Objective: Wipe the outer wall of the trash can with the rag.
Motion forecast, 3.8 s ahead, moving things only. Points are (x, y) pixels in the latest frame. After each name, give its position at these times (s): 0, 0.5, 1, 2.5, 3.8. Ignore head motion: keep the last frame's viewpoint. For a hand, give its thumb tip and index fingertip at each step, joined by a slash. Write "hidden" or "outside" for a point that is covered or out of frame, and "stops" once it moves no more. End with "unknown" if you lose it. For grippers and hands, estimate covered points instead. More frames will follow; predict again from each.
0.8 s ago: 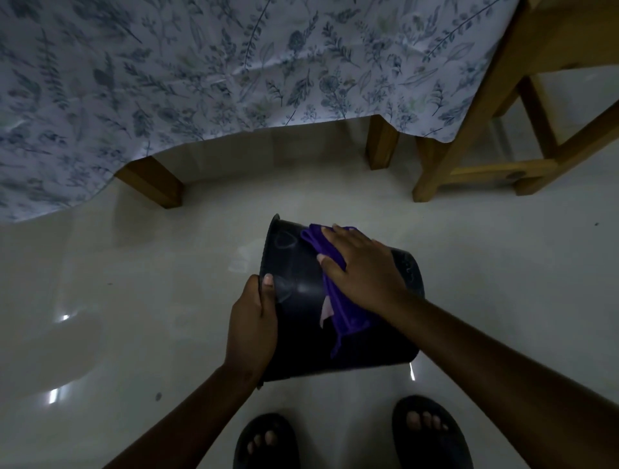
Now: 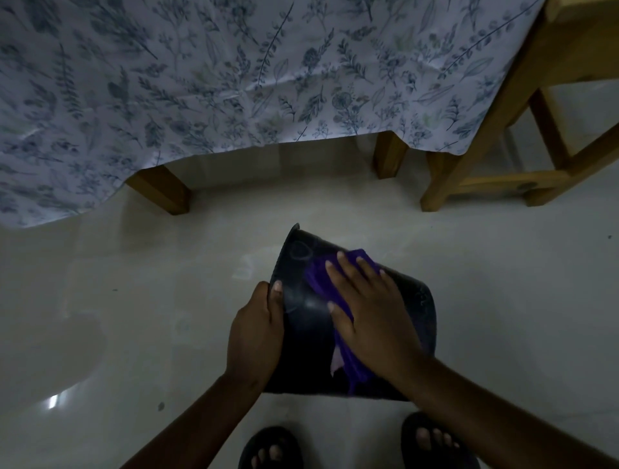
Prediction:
black plastic trash can: (346, 317) (341, 311) (343, 309) (336, 325) (343, 302)
purple rag: (346, 311) (354, 294) (352, 296) (352, 318) (347, 319)
left hand: (279, 283)/(283, 304) (282, 271)/(290, 294) (287, 259)/(293, 278) (288, 283)/(290, 282) (287, 256)/(287, 264)
right hand: (330, 306)/(330, 265) (336, 266)/(337, 234) (337, 270)/(336, 238) (336, 293)/(331, 260) (331, 354)/(316, 309)

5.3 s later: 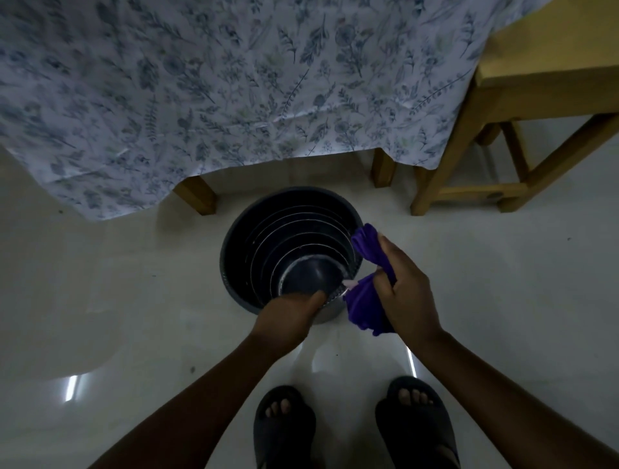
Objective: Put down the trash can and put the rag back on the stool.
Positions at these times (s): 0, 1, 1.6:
black plastic trash can: (292, 253) (293, 266) (293, 266)
purple rag: (370, 282) (517, 186) (562, 54)
left hand: (311, 315)/(319, 303) (411, 229)/(403, 212) (466, 93)/(458, 88)
right hand: (378, 268)/(382, 232) (528, 175)/(562, 117) (573, 47)/(592, 6)

